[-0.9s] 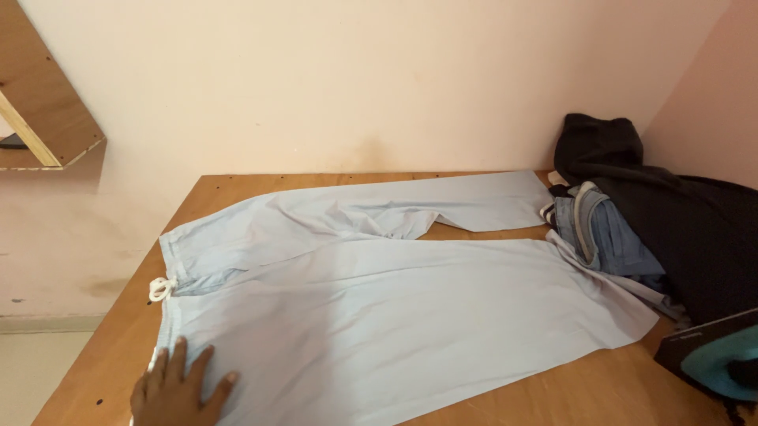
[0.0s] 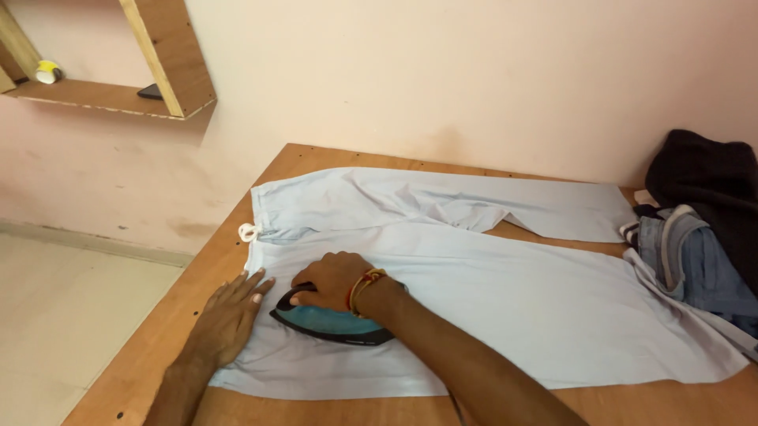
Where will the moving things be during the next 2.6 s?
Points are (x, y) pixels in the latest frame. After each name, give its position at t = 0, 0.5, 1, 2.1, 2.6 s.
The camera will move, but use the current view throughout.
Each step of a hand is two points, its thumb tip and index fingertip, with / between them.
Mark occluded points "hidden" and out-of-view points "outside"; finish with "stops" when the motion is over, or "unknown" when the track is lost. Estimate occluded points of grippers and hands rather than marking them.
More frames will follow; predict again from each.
teal and black clothes iron: (335, 319) (532, 356) (315, 371) (386, 340) (404, 325)
left hand: (257, 300)/(271, 281) (275, 312)/(271, 283) (255, 298)/(270, 288) (305, 274)/(298, 253) (305, 276)/(294, 252)
right hand: (298, 303)/(302, 289) (496, 335)/(464, 308) (278, 356)/(261, 342) (358, 292)/(358, 286) (378, 280)/(373, 265)

